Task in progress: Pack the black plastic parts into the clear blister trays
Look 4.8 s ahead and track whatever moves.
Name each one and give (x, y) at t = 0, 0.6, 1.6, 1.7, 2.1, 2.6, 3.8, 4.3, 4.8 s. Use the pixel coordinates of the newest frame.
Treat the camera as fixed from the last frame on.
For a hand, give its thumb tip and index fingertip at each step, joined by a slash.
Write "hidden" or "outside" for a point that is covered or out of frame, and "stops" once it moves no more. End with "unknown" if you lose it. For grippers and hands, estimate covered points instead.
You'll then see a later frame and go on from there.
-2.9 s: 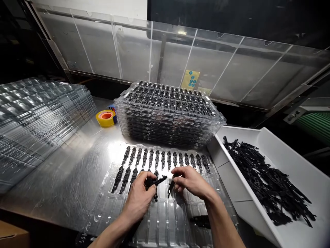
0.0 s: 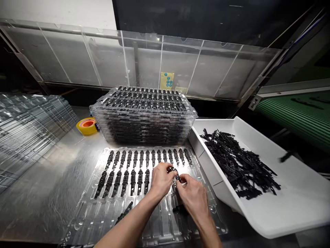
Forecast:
black plastic part: (172, 171) (170, 180) (164, 176) (165, 176) (168, 178) (167, 180) (165, 177) stops
black plastic part: hidden hidden hidden hidden hidden hidden (192, 180) (183, 178) hidden
black plastic part: (124, 213) hidden hidden hidden hidden hidden (125, 206) (132, 193) (187, 171)
left hand: (175, 171)/(174, 166) (162, 171)/(164, 169) (160, 173)/(159, 178) (160, 172)/(159, 176) (164, 174)/(164, 175) (155, 169)/(157, 172) (119, 212)/(124, 215) (134, 197)/(137, 199) (186, 166)/(186, 167)
right hand: (180, 180)/(179, 179) (179, 182)/(174, 177) (168, 179)/(168, 182) (169, 177)/(169, 182) (172, 177)/(169, 173) (171, 179)/(168, 173) (199, 187)/(199, 183) (181, 169)/(181, 171) (191, 176)/(190, 171)

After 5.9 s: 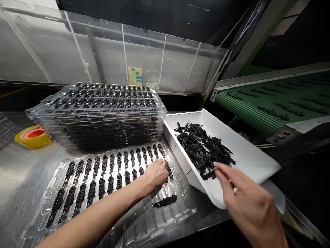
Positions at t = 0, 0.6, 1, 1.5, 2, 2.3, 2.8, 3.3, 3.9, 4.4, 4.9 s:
bunch of black plastic parts: hidden (205, 152) (180, 166) (115, 205) (87, 229) (87, 234) (88, 233) (88, 237) (97, 233) (99, 232) (100, 231)
left hand: (162, 173)/(159, 174) (156, 161)/(154, 163) (166, 176)/(162, 174) (115, 209)/(120, 194) outside outside outside outside outside outside/(45, 234) outside/(44, 233)
right hand: (219, 178)/(215, 165) (204, 155)/(202, 149) unknown

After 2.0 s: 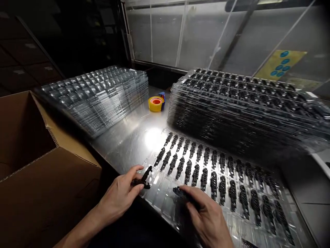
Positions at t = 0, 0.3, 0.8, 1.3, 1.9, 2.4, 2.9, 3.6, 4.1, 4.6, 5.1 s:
bunch of black plastic parts: (183, 195) (183, 198) (186, 200) (188, 204) (194, 208) (194, 208) (195, 208) (191, 191) (196, 195) (198, 196) (197, 198)
black plastic part: (146, 176) (148, 177) (150, 174) (149, 177) (155, 176) (153, 174) stops
black plastic part: (140, 183) (145, 185) (155, 179) (156, 186) stops
black plastic part: hidden hidden hidden hidden hidden hidden hidden (175, 206) (165, 187) (163, 189) (163, 187)
left hand: (143, 184)/(146, 171) (148, 183)/(147, 188) (153, 181)/(153, 179) (146, 181)/(141, 185) (150, 180)/(153, 183) (151, 176)/(154, 169) (149, 172)/(154, 168) (165, 205)/(168, 204) (156, 178)/(161, 180) (164, 176)/(173, 178) (163, 201)/(169, 188)
right hand: (190, 202)/(179, 189) (191, 205)/(179, 191) (194, 205)/(182, 193) (193, 207)/(184, 197) (200, 212)/(189, 199) (199, 212)/(189, 200) (199, 211)/(189, 198) (188, 183)/(189, 178) (193, 189)/(192, 183) (197, 194)/(196, 187) (196, 195)/(194, 188)

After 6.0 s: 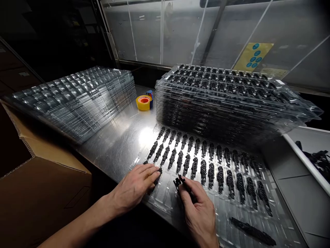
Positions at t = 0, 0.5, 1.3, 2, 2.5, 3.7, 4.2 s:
bunch of black plastic parts: (183, 187) (179, 188) (195, 197) (172, 195) (183, 203) hidden hidden
black plastic part: hidden (166, 184) (161, 176) (165, 179) hidden hidden hidden
black plastic part: hidden hidden (182, 189) (172, 182) (171, 187) (182, 193) (195, 186)
left hand: (154, 183)/(162, 174) (162, 177)/(162, 175) (151, 183)/(161, 179) (157, 189)/(168, 186) (166, 184)/(173, 182) (178, 191)/(187, 187) (181, 193)/(188, 190)
right hand: (181, 185)/(177, 179) (173, 187)/(170, 184) (193, 199)/(193, 193) (175, 203)/(169, 190) (180, 207)/(174, 196) (198, 206)/(192, 195) (253, 228)/(257, 225)

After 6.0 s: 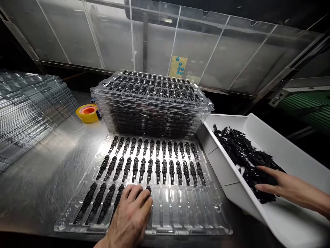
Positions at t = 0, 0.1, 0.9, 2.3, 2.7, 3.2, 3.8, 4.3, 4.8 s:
bunch of black plastic parts: hidden (252, 180) (290, 174) (141, 203) (153, 205) (156, 203) (155, 198) (154, 196) (156, 195)
black plastic part: hidden hidden hidden (164, 195) (165, 208) (165, 202) (164, 198) (163, 195) (163, 194)
left hand: (148, 205)/(155, 203) (148, 204)/(155, 202) (188, 205)/(196, 202) (144, 204)/(135, 220) (151, 202)/(146, 220) (153, 205)/(154, 203) (148, 206)/(148, 214) (149, 208)/(151, 218) (152, 212)/(156, 199)
right hand: (259, 172)/(261, 165) (251, 176)/(249, 167) (286, 171)/(282, 166) (167, 215)/(155, 203) (181, 212)/(176, 202) (170, 210)/(164, 200) (158, 210)/(155, 207) (157, 206)/(154, 205) (162, 206)/(157, 200)

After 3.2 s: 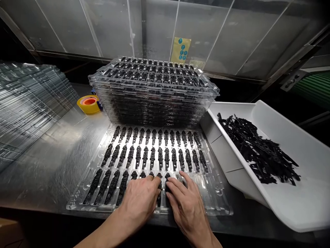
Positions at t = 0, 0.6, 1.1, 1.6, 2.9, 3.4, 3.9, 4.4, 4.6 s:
bunch of black plastic parts: (159, 187) (158, 183) (157, 181) (159, 181) (169, 193) (176, 187) (176, 181) (174, 176) (174, 176)
black plastic part: (168, 186) (167, 183) (165, 180) (166, 179) (168, 180) hidden hidden hidden hidden
black plastic part: hidden hidden hidden hidden hidden hidden hidden (272, 169) (287, 168)
left hand: (157, 189)/(157, 188) (151, 190)/(152, 197) (152, 191)/(154, 200) (155, 195)/(159, 184) (166, 183)/(167, 176) (168, 184)/(174, 180) (176, 197)/(180, 188) (173, 191)/(175, 189) (171, 190)/(176, 186)
right hand: (173, 193)/(167, 184) (161, 193)/(159, 191) (160, 190)/(157, 189) (165, 190)/(160, 184) unknown

